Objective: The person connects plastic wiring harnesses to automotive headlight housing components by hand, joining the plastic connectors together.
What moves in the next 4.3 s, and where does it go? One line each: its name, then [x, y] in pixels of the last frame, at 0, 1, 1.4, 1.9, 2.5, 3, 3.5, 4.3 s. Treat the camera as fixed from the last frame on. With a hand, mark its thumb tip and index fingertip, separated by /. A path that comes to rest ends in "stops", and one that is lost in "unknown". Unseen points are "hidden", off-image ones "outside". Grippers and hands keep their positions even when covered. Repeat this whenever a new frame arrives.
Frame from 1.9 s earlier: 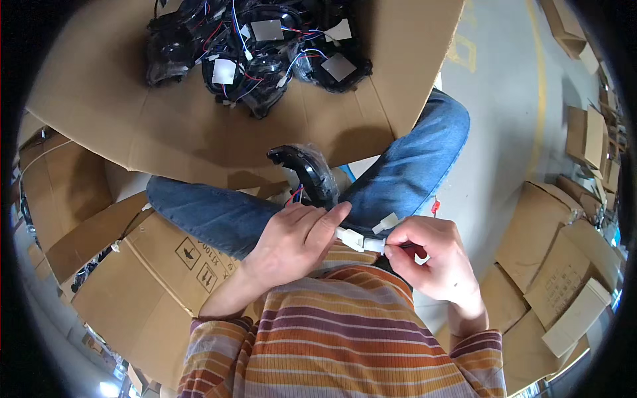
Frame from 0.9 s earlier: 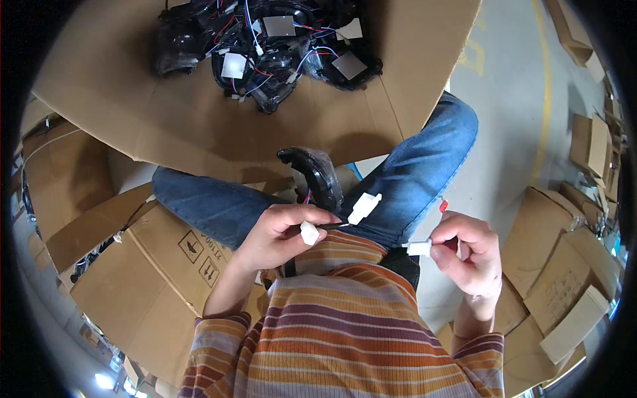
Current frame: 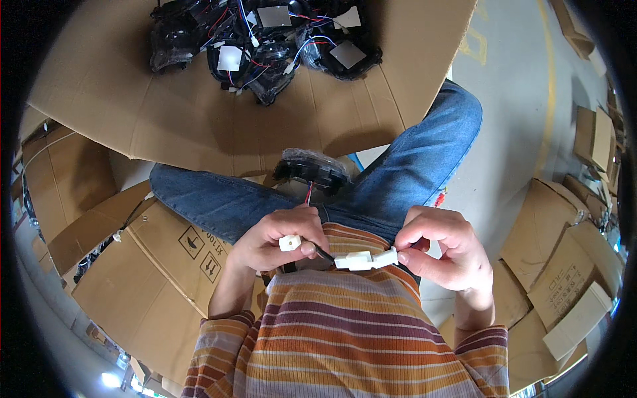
white test plug connector: [386, 258] [382, 258] [386, 260] [384, 251] [379, 227] [423, 208] [393, 227] [420, 186]
black headlight with wires: [312, 169] [309, 168] [311, 172] [315, 169] [315, 168] [139, 259] hidden hidden
left hand: [318, 255]/[326, 253] [327, 237]/[329, 234] [327, 240]/[328, 242] [329, 232]/[330, 234] [316, 207]/[325, 213] [73, 359]/[78, 354] unknown
right hand: [401, 257]/[400, 253] [402, 255]/[407, 253] [406, 255]/[411, 253] [402, 247]/[408, 245] [391, 231]/[394, 228] [434, 211]/[435, 210] [404, 228]/[409, 226] [431, 188]/[430, 186]

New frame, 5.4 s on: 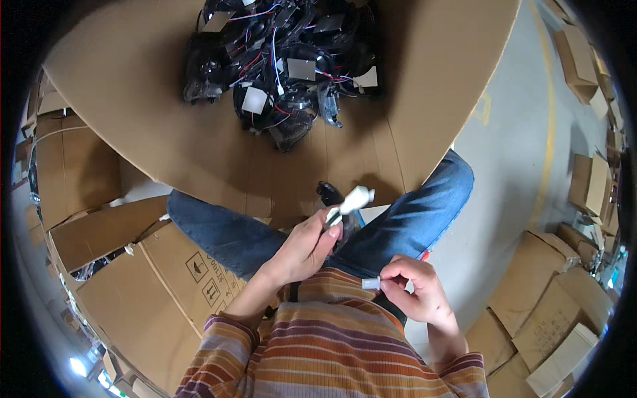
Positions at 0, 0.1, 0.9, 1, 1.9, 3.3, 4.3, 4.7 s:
white test plug connector: [371, 285] [371, 279] [366, 277] [378, 273] [382, 297] [353, 305] [372, 250] [356, 251]
black headlight with wires: [333, 204] [323, 214] [326, 230] [326, 231] [328, 235] hidden hidden hidden
left hand: [337, 226]/[345, 211] [339, 251]/[353, 232] [345, 291]/[364, 264] [347, 290]/[369, 257] [329, 284]/[335, 292] unknown
right hand: [385, 282]/[383, 281] [384, 282]/[384, 278] [382, 282]/[386, 280] [390, 277]/[394, 276] [392, 296]/[394, 290] [365, 304]/[366, 301] [381, 254]/[378, 253] [365, 253]/[366, 251]

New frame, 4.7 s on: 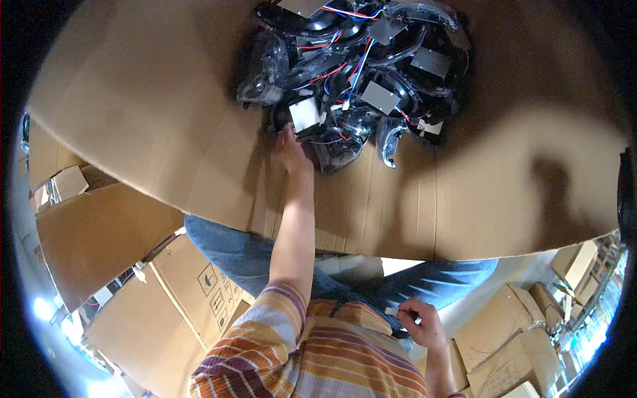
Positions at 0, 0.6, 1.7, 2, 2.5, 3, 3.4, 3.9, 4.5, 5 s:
white test plug connector: [391, 311] [387, 333] [395, 349] [398, 340] [406, 363] [397, 364] [401, 351] [433, 340] [406, 339] [414, 332]
black headlight with wires: [302, 114] [347, 268] [393, 314] [388, 315] [387, 330] [383, 320] [380, 315] [363, 367] [91, 331] hidden
large open cardboard box: [343, 114] [343, 114] [343, 114] [343, 114] [343, 114] [343, 114] [343, 114] [343, 114] [343, 114] [375, 74]
left hand: [285, 128]/[290, 127] [329, 244]/[339, 234] [382, 331]/[377, 329] [383, 330]/[377, 328] [372, 335]/[389, 320] [365, 331]/[383, 321] [360, 327]/[384, 322] [274, 369]/[272, 352] [69, 328]/[62, 323] unknown
right hand: [399, 315]/[400, 314] [395, 336]/[396, 333] [403, 351]/[405, 349] [405, 343]/[407, 344] [413, 363]/[415, 363] [406, 364]/[408, 365] [410, 354]/[413, 356] [435, 342]/[436, 344] [413, 341]/[414, 343] [418, 338]/[417, 336]

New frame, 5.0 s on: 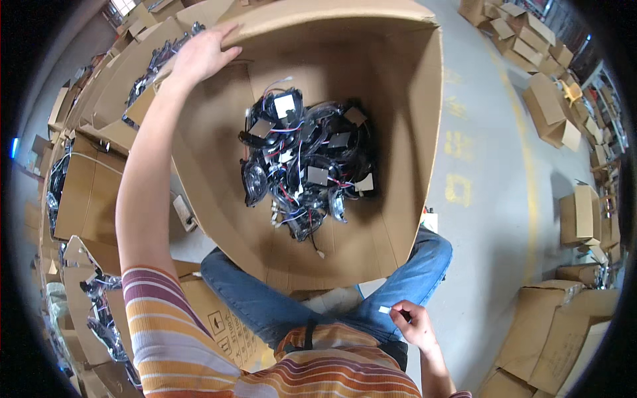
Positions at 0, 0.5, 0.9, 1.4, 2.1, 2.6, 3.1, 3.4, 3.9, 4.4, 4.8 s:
white test plug connector: [384, 309] [376, 319] [358, 324] [352, 323] [336, 321] [359, 325] [366, 320] [353, 326] [383, 313] [376, 324] [374, 321]
black headlight with wires: hidden hidden [264, 256] [286, 248] [293, 261] [315, 282] [317, 292] [325, 292] [319, 293] [324, 284] [317, 288]
large open cardboard box: [309, 159] [315, 180] [304, 199] [315, 223] stops
left hand: [235, 50]/[232, 26] [208, 186]/[215, 168] [247, 109]/[261, 95] [292, 236]/[287, 235] [296, 248]/[300, 250] [321, 296]/[331, 291] [326, 324]/[328, 326] [326, 331]/[329, 333] [329, 326]/[338, 326] [321, 320]/[326, 313] [318, 314]/[320, 308]
right hand: [391, 314]/[391, 314] [383, 322]/[382, 322] [367, 325]/[366, 324] [360, 324]/[358, 321] [344, 323]/[345, 319] [366, 325]/[365, 320] [376, 318]/[375, 312] [364, 326]/[364, 321] [388, 315]/[388, 310] [383, 322]/[382, 317] [380, 320]/[381, 314]

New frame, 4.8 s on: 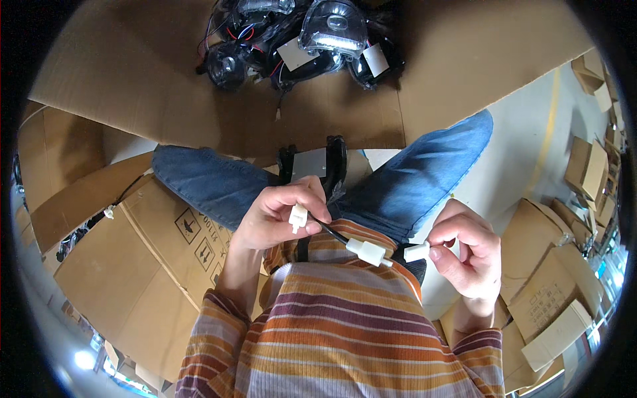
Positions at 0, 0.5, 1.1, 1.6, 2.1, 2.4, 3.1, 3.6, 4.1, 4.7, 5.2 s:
white test plug connector: [417, 253] [399, 249] [400, 235] [446, 217] [394, 235] [390, 226] [381, 212] [374, 227] [371, 236] [382, 240] [382, 248]
black headlight with wires: [313, 169] [314, 157] [324, 178] [305, 182] [56, 316] hidden hidden hidden hidden hidden hidden
black headlight with wires: [301, 56] [301, 56] [301, 56] [301, 56] [301, 56] [301, 56] [293, 64] [298, 132] [303, 153] [310, 158] [316, 175]
left hand: [320, 231]/[324, 221] [314, 215]/[318, 214] [331, 215]/[334, 221] [214, 274]/[212, 261] unknown
right hand: [426, 251]/[431, 245] [413, 246]/[419, 238] [413, 238]/[424, 232] [453, 218]/[456, 214] [408, 232]/[414, 229] [401, 224]/[405, 219] [393, 212]/[396, 204] [390, 225]/[391, 222] [385, 233]/[390, 230] [394, 237]/[398, 233] [395, 243]/[397, 236]

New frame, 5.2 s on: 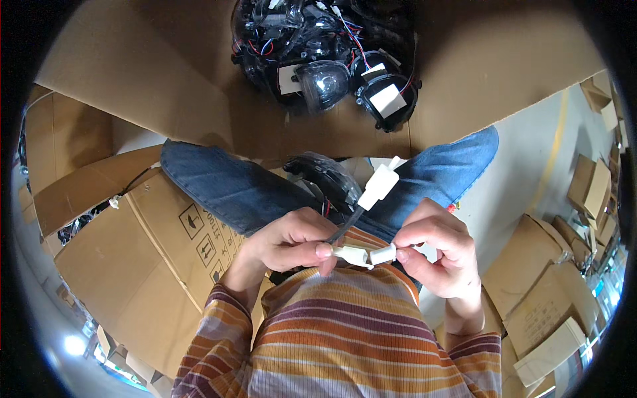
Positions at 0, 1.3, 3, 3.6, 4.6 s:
white test plug connector: [383, 256] [415, 255] [427, 244] [442, 222] [453, 246]
black headlight with wires: [323, 181] [335, 171] hidden hidden hidden
black headlight with wires: [388, 101] [388, 101] [388, 101] [389, 101] [342, 158]
left hand: [329, 252]/[323, 273] [350, 237]/[363, 225] [337, 89]/[333, 79] [399, 93]/[388, 98] [369, 241]/[391, 216]
right hand: [396, 251]/[399, 245] [425, 255]/[431, 251] [435, 245]/[439, 243] [452, 227]/[452, 224] [457, 247]/[461, 240]

